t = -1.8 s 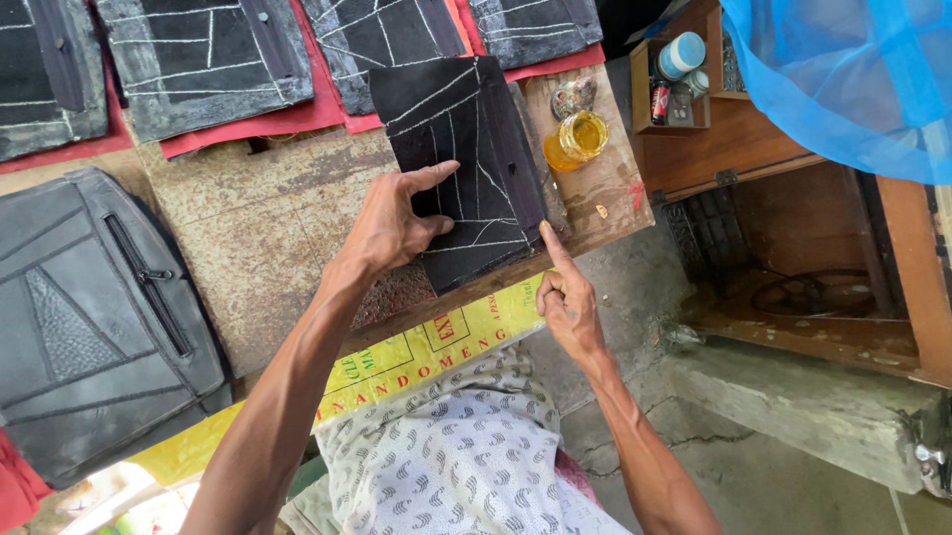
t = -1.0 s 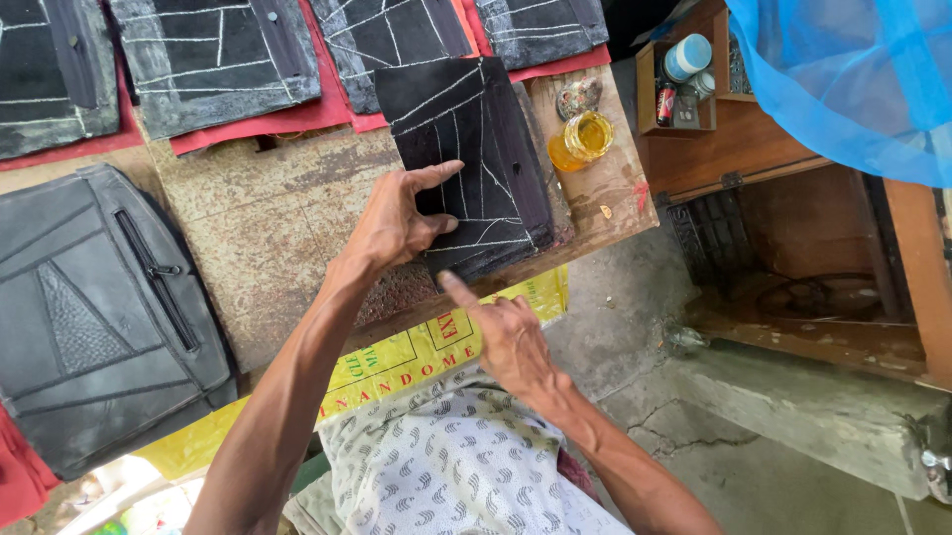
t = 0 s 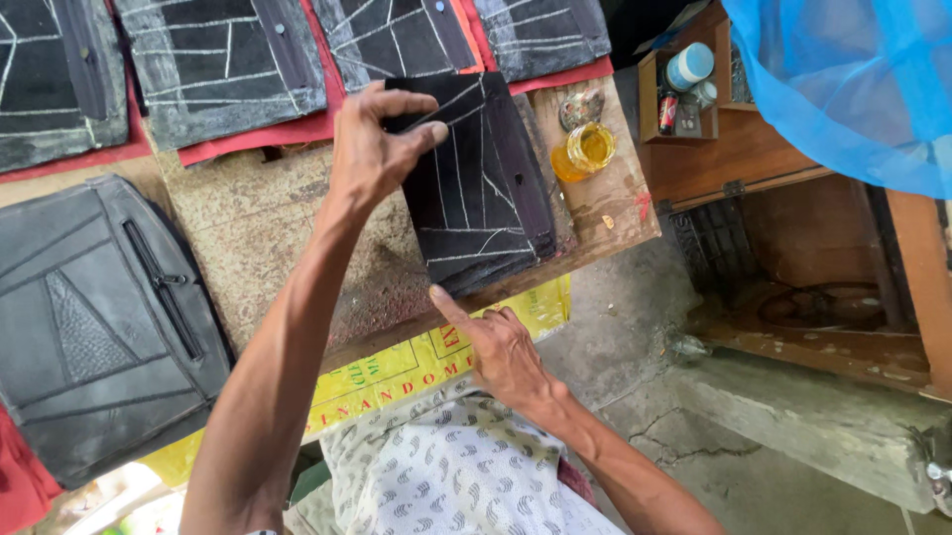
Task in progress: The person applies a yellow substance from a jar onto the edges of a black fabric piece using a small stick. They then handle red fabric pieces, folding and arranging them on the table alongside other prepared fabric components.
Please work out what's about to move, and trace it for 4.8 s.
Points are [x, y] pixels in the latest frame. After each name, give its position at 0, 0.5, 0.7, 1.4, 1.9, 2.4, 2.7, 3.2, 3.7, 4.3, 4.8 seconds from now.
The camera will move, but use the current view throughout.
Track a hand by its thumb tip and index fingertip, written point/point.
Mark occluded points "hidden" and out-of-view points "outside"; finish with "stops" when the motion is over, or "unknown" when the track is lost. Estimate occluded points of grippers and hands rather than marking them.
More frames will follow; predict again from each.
black patchwork fabric panel with zipper: [470, 181] [450, 208] [430, 147] [458, 213] [452, 214] [456, 214] [458, 214] [454, 217] stops
left hand: [440, 138]/[439, 107] [400, 211]/[450, 140] [379, 218]/[398, 115] [409, 265]/[394, 212] [387, 260]/[376, 211] [381, 255]/[371, 207] [384, 255]/[373, 207] [379, 256]/[369, 210] stops
right hand: [478, 344]/[441, 292] [619, 192]/[588, 157] [615, 186]/[583, 160] [655, 210]/[653, 199] [553, 311]/[548, 239] [501, 334]/[488, 269] [450, 348]/[417, 310] [559, 299]/[546, 229] [442, 354]/[391, 297] [475, 337]/[435, 286] [528, 269]/[503, 274]

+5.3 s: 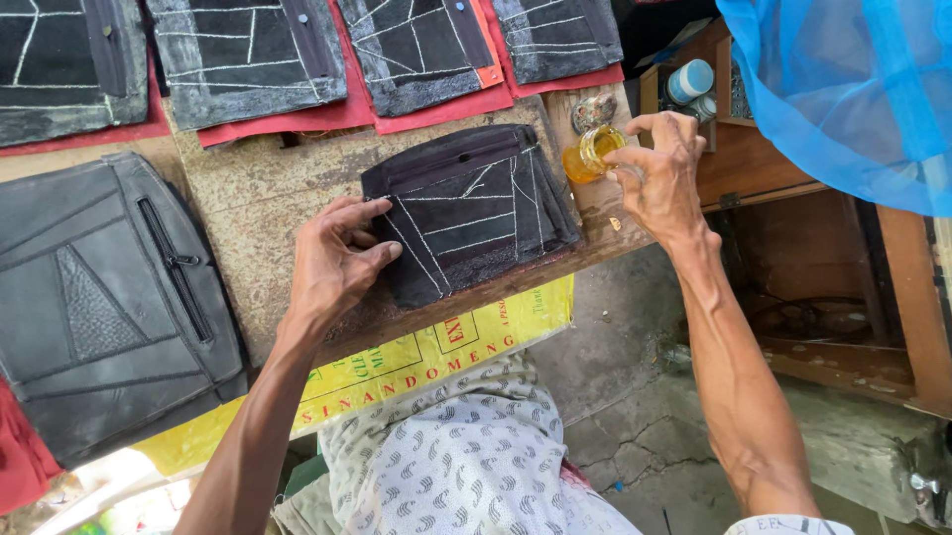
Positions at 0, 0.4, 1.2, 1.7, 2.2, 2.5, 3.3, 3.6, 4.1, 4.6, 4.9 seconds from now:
black patchwork fabric panel with zipper: [470, 213] [473, 212] [468, 213] [467, 213] [462, 211] [471, 213] [472, 227] [507, 140] [469, 172] stops
left hand: [397, 250]/[389, 204] [396, 249]/[388, 202] [395, 251]/[385, 203] [394, 251]/[384, 203] [391, 248]/[381, 201] [447, 209]/[437, 145] [431, 209]/[491, 188] [452, 175]/[466, 127] [443, 218]/[429, 155] stops
right hand: [617, 177]/[609, 162] [622, 186]/[636, 147] [507, 327]/[507, 243] [448, 349]/[400, 294] [485, 312]/[452, 287] [542, 308]/[512, 259] [624, 197]/[598, 166] [637, 177]/[616, 153] [660, 225]/[655, 205] [545, 320]/[545, 244] [492, 335]/[476, 274]

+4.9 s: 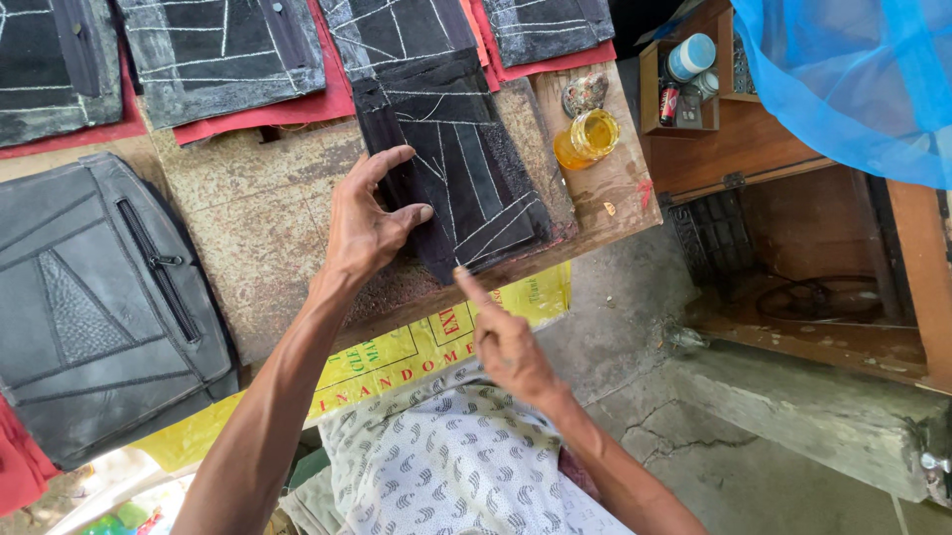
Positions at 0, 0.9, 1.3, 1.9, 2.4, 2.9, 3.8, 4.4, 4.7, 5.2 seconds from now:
black patchwork fabric panel with zipper: [451, 165] [450, 169] [448, 167] [449, 166] [452, 166] [460, 172] [430, 196] [435, 205] [436, 207] [436, 198]
left hand: [428, 215]/[410, 149] [429, 217]/[411, 152] [428, 216]/[409, 152] [428, 216]/[408, 154] [418, 183]/[386, 123] [431, 117]/[429, 94] [386, 217]/[364, 166] [390, 225]/[371, 185] [388, 230]/[367, 192] [392, 228]/[378, 177]
right hand: [487, 330]/[468, 269] [518, 297]/[507, 236] [484, 321]/[441, 265] [495, 329]/[442, 288] [565, 287]/[526, 225] [625, 176]/[597, 142] [615, 173]/[591, 147] [635, 169]/[602, 147] [641, 171]/[614, 152] [559, 295]/[546, 231]

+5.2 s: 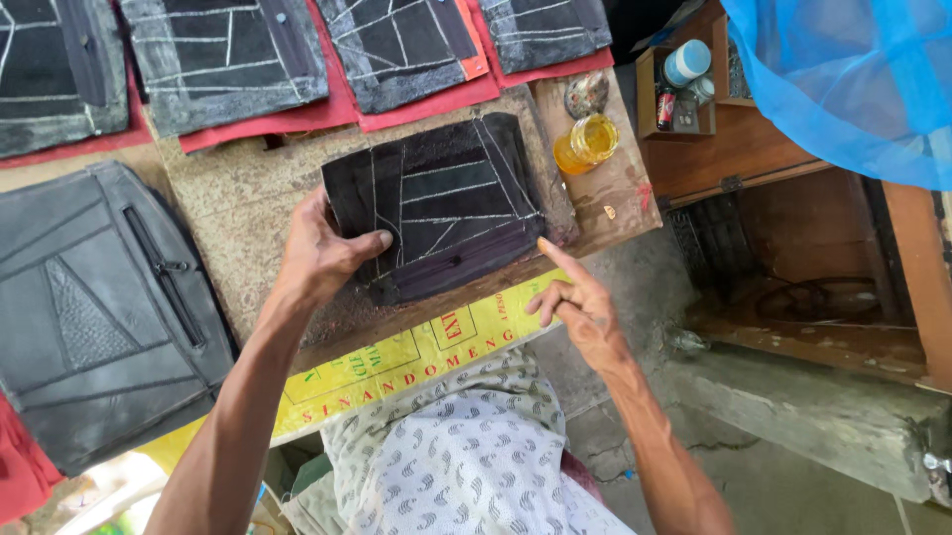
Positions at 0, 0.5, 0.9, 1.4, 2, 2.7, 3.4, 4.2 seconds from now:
right hand: [558, 302]/[545, 239] [511, 327]/[501, 252] [483, 336]/[461, 270] [438, 358]/[393, 296] [513, 299]/[503, 248] [528, 257]/[544, 196] [504, 255]/[516, 213] [526, 304]/[505, 270]

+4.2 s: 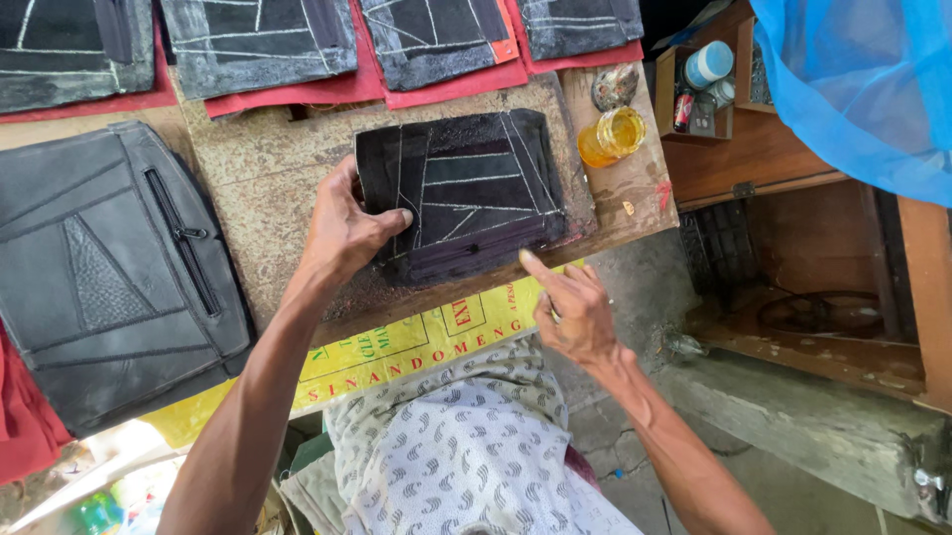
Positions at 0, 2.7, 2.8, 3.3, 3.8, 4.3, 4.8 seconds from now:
black patchwork fabric panel with zipper: [461, 195] outside outside outside outside outside hidden
left hand: [410, 215]/[397, 176] outside outside outside outside outside outside

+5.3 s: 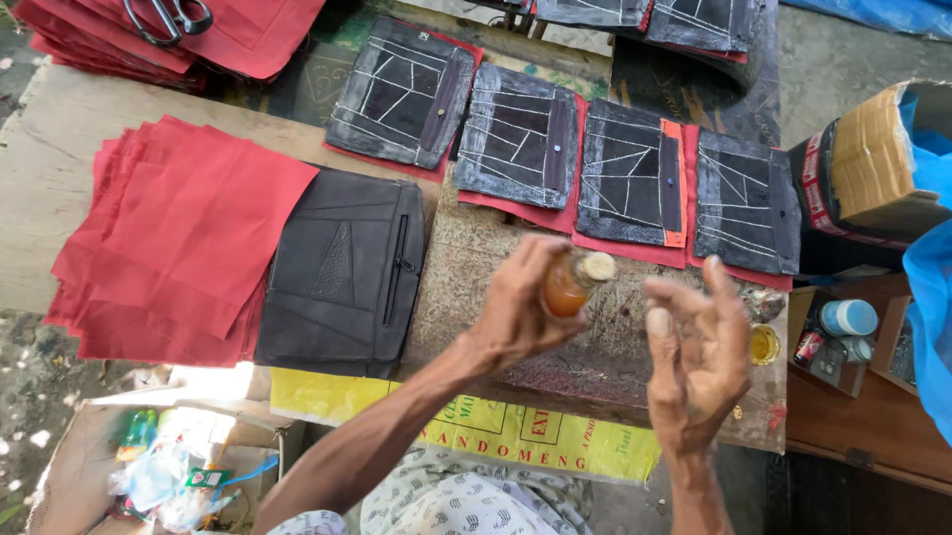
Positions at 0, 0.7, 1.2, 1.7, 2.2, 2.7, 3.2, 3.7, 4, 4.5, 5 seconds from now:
glass bottle of orange glue: [565, 287] [580, 301] [577, 303] [607, 278] [727, 239] [768, 240] stops
cream bottle stopper: [598, 267] [619, 284] [666, 286] [860, 357] [810, 387] [814, 386] [810, 383] [806, 384] [804, 383] stops
left hand: [581, 304]/[568, 244] [598, 328]/[587, 263] [591, 327]/[583, 266] [626, 294]/[633, 245] [745, 283]/[792, 274] [775, 290]/[821, 281] stops
right hand: [654, 314]/[703, 263] [599, 292]/[642, 235] [711, 285]/[804, 224] [859, 362]/[935, 351] [797, 390]/[857, 386] [798, 392]/[859, 389] [795, 388]/[854, 385] [791, 387]/[851, 385] stops

